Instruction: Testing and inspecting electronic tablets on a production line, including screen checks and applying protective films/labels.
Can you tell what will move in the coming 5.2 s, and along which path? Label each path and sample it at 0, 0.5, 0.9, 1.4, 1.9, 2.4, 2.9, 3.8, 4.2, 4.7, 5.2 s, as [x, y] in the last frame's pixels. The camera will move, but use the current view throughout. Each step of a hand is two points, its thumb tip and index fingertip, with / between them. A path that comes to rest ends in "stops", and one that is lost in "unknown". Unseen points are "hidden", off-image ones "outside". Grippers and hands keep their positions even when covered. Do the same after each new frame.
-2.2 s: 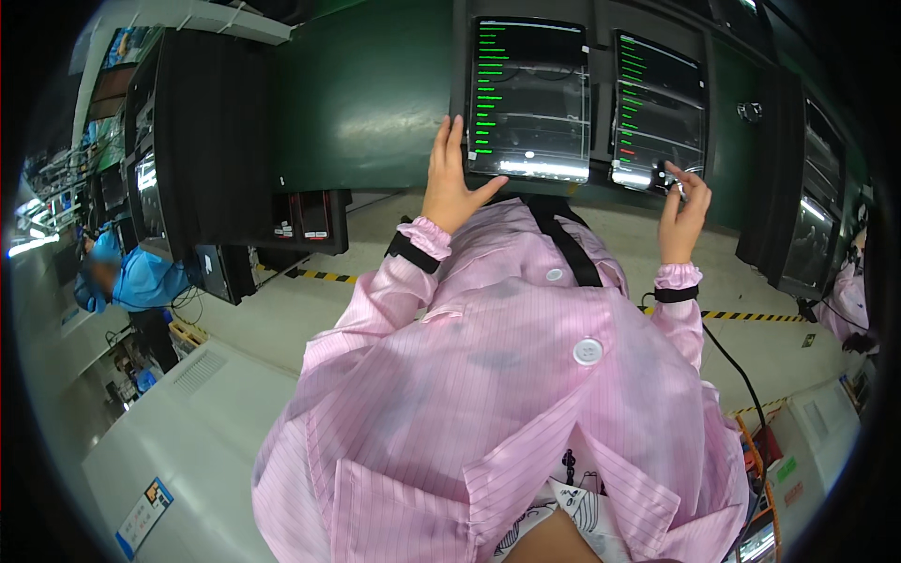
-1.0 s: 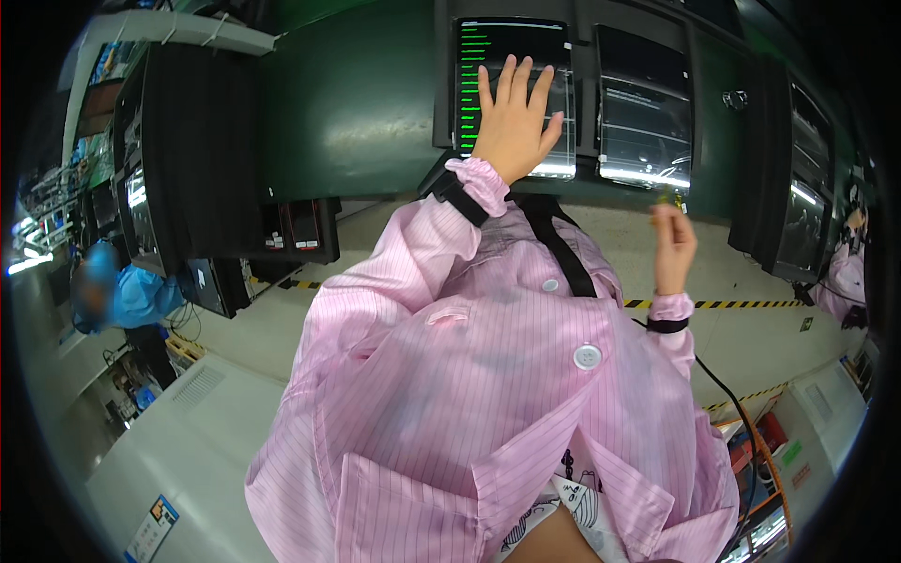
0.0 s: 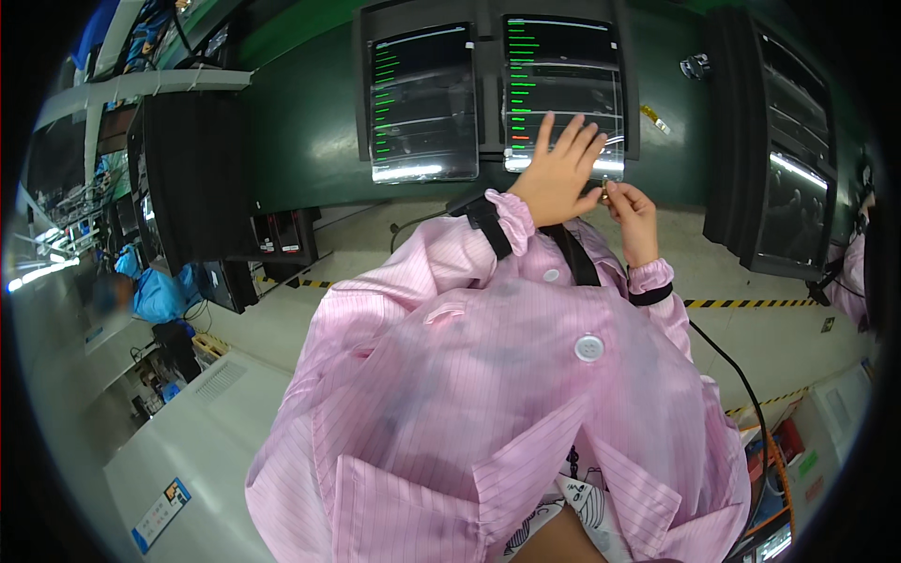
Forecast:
black foam tray with two tablets: hidden hidden hidden hidden hidden hidden hidden outside outside outside [320, 141]
yellow flex test card: [655, 118] [655, 118] [660, 130] [603, 207] [613, 197] [610, 195] hidden hidden hidden hidden hidden
yellow flex test card: [604, 190] [666, 153] stops
left hand: [600, 195]/[608, 142] [598, 182]/[606, 125] [594, 185]/[606, 132] [586, 182]/[608, 142] [597, 189]/[609, 140] [597, 185]/[606, 142] [582, 190]/[586, 118] outside outside/[340, 7] [272, 32]/[283, 32] [326, 230]/[325, 223]
right hand: [611, 185]/[603, 191] [674, 144]/[682, 147] [658, 135]/[661, 133] [602, 201]/[619, 188] [617, 189]/[629, 167] [615, 188]/[619, 171] [625, 168]/[622, 147] [650, 127]/[652, 113] [641, 75]/[643, 62] [608, 69]/[606, 58] [556, 53]/[555, 45]

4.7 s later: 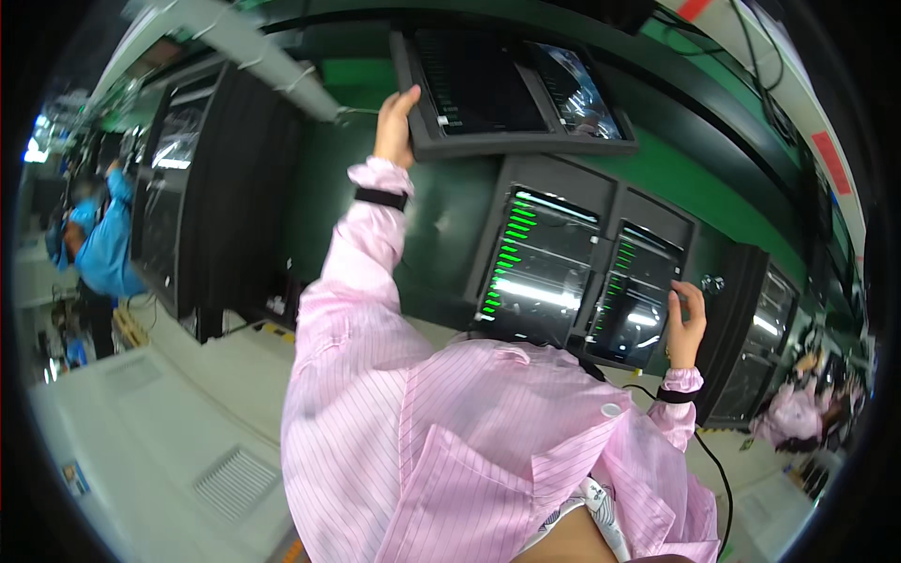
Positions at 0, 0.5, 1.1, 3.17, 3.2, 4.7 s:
black foam tray with two tablets: [532, 93] [385, 223] [384, 211] stops
yellow flex test card: hidden hidden [668, 351] [690, 291] stops
left hand: [416, 91]/[418, 94] [363, 321]/[360, 311] [396, 319]/[360, 306] [518, 319]/[534, 306] [516, 324]/[532, 311] [522, 339]/[551, 325]
right hand: [672, 295]/[673, 285] [649, 274]/[650, 266] [655, 341]/[657, 337] [656, 338]/[662, 326] [650, 343]/[658, 331] [646, 344]/[656, 330]

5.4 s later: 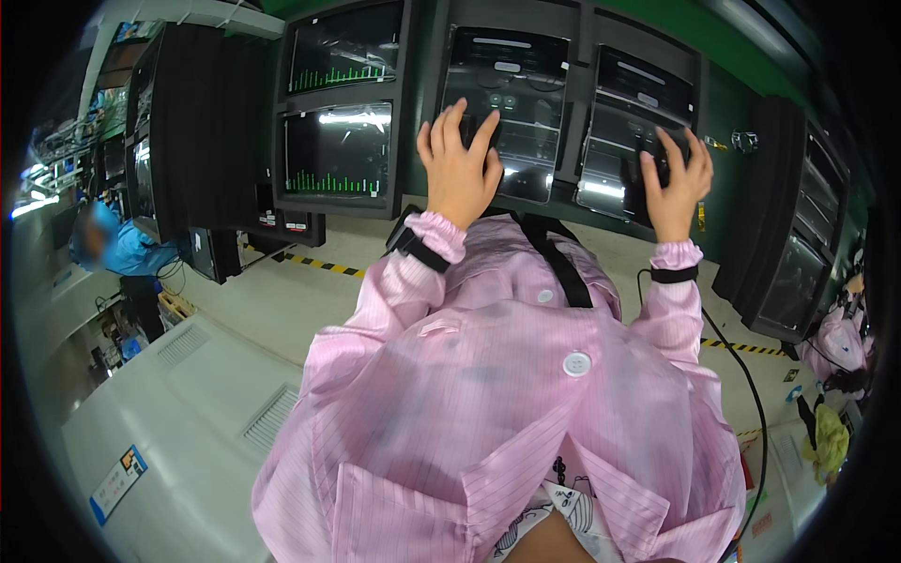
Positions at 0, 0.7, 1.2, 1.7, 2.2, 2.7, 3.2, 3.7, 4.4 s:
black foam tray with two tablets: [580, 110] [580, 110] [580, 110] [582, 105] [577, 94] [590, 74] outside outside outside
left hand: [488, 152]/[500, 116] [505, 135]/[520, 107] [498, 168]/[468, 107] [484, 194]/[422, 120] [474, 156]/[401, 113] [439, 125]/[435, 105] outside [518, 124]/[475, 78] [515, 160]/[534, 118]
right hand: [646, 157]/[659, 134] [680, 168]/[693, 153] [735, 152]/[758, 142] [708, 162]/[742, 143] [636, 208]/[698, 171] [718, 149]/[710, 147] [695, 144]/[695, 138] [637, 161]/[661, 177] [647, 183]/[667, 170]

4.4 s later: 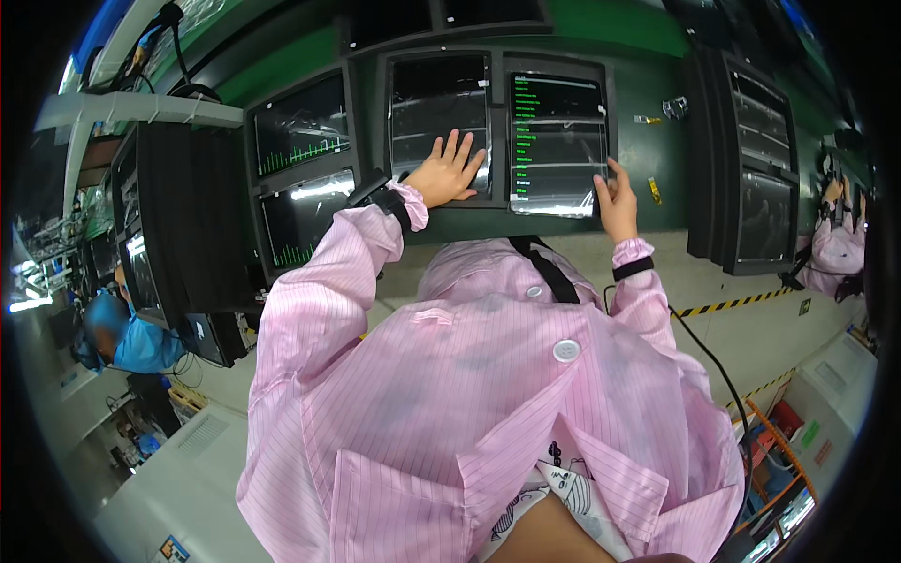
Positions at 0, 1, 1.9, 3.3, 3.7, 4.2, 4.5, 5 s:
yellow flex test card: [648, 120] [648, 120] [648, 120] [529, 224] [504, 236] [503, 229] stops
yellow flex test card: [655, 190] [603, 218] stops
black film-covered tablet: [441, 127] [451, 160] stops
left hand: [474, 193]/[480, 151] [581, 206]/[600, 175] [589, 213]/[600, 176] [490, 220]/[489, 179] [492, 219]/[492, 182] unknown
right hand: [597, 177]/[612, 159] [604, 216]/[602, 216] [611, 212]/[619, 193] [535, 225]/[534, 217] [511, 231]/[509, 227] [508, 227]/[505, 224] [510, 227]/[506, 225] [511, 220]/[508, 216]

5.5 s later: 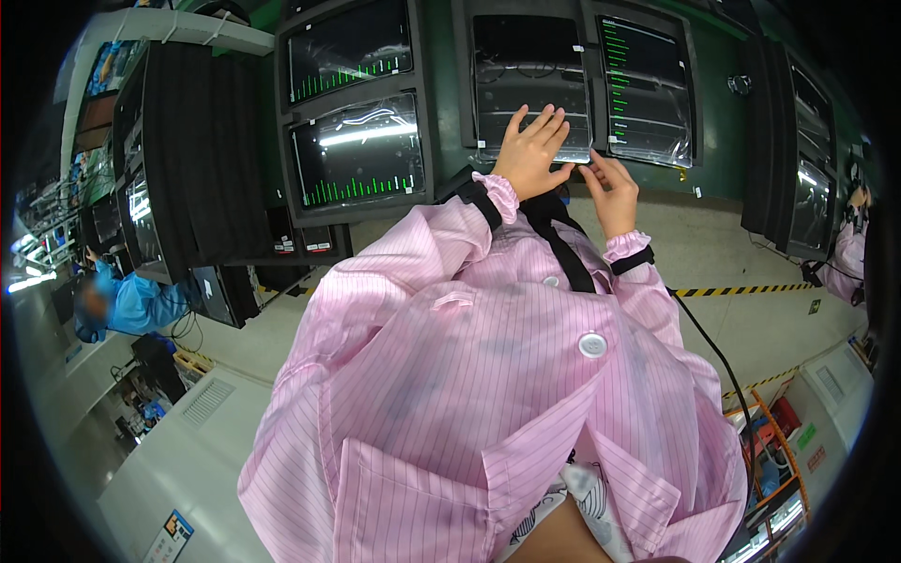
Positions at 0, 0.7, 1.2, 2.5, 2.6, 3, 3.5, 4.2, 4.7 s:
black foam tray with two tablets: hidden outside outside outside [461, 3] [354, 104] [358, 105] [365, 105] [337, 101]
left hand: [567, 165]/[566, 125] [568, 85]/[573, 55] [559, 52]/[566, 36] [424, 34]/[423, 46] [384, 127]/[387, 128] [382, 205]/[387, 217] [342, 214]/[367, 209] [341, 208]/[365, 196] [411, 199]/[386, 170]
right hand: [585, 168]/[590, 149] [639, 171]/[641, 159] [697, 136]/[695, 128] outside outside [376, 5]/outside outside outside [706, 76]/[698, 62]

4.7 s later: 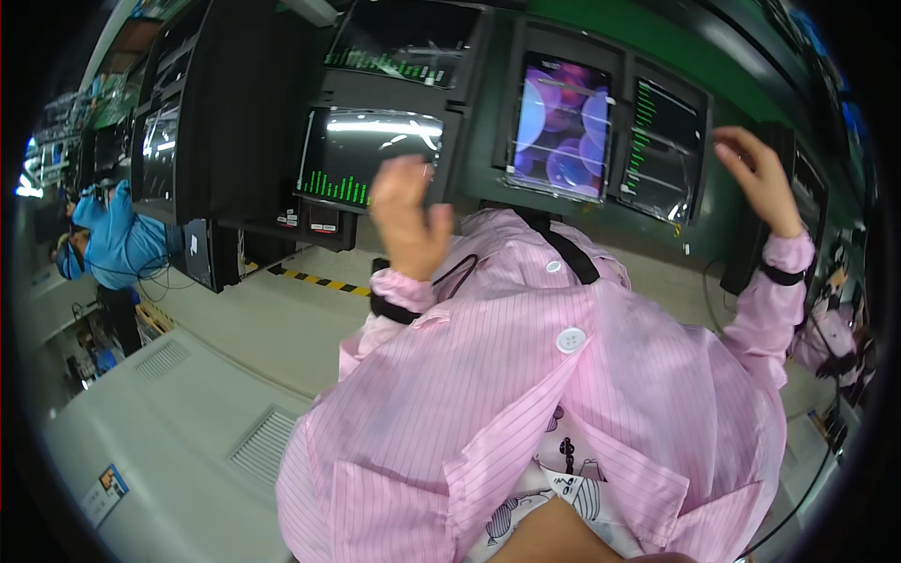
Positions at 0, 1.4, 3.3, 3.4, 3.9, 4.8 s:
left hand: [440, 201]/[425, 169] [544, 199]/[507, 130] unknown
right hand: [719, 150]/[716, 136] [589, 145]/[575, 129] [592, 132]/[584, 128] [615, 119]/[609, 112] [620, 127]/[614, 119] [592, 174]/[586, 160]

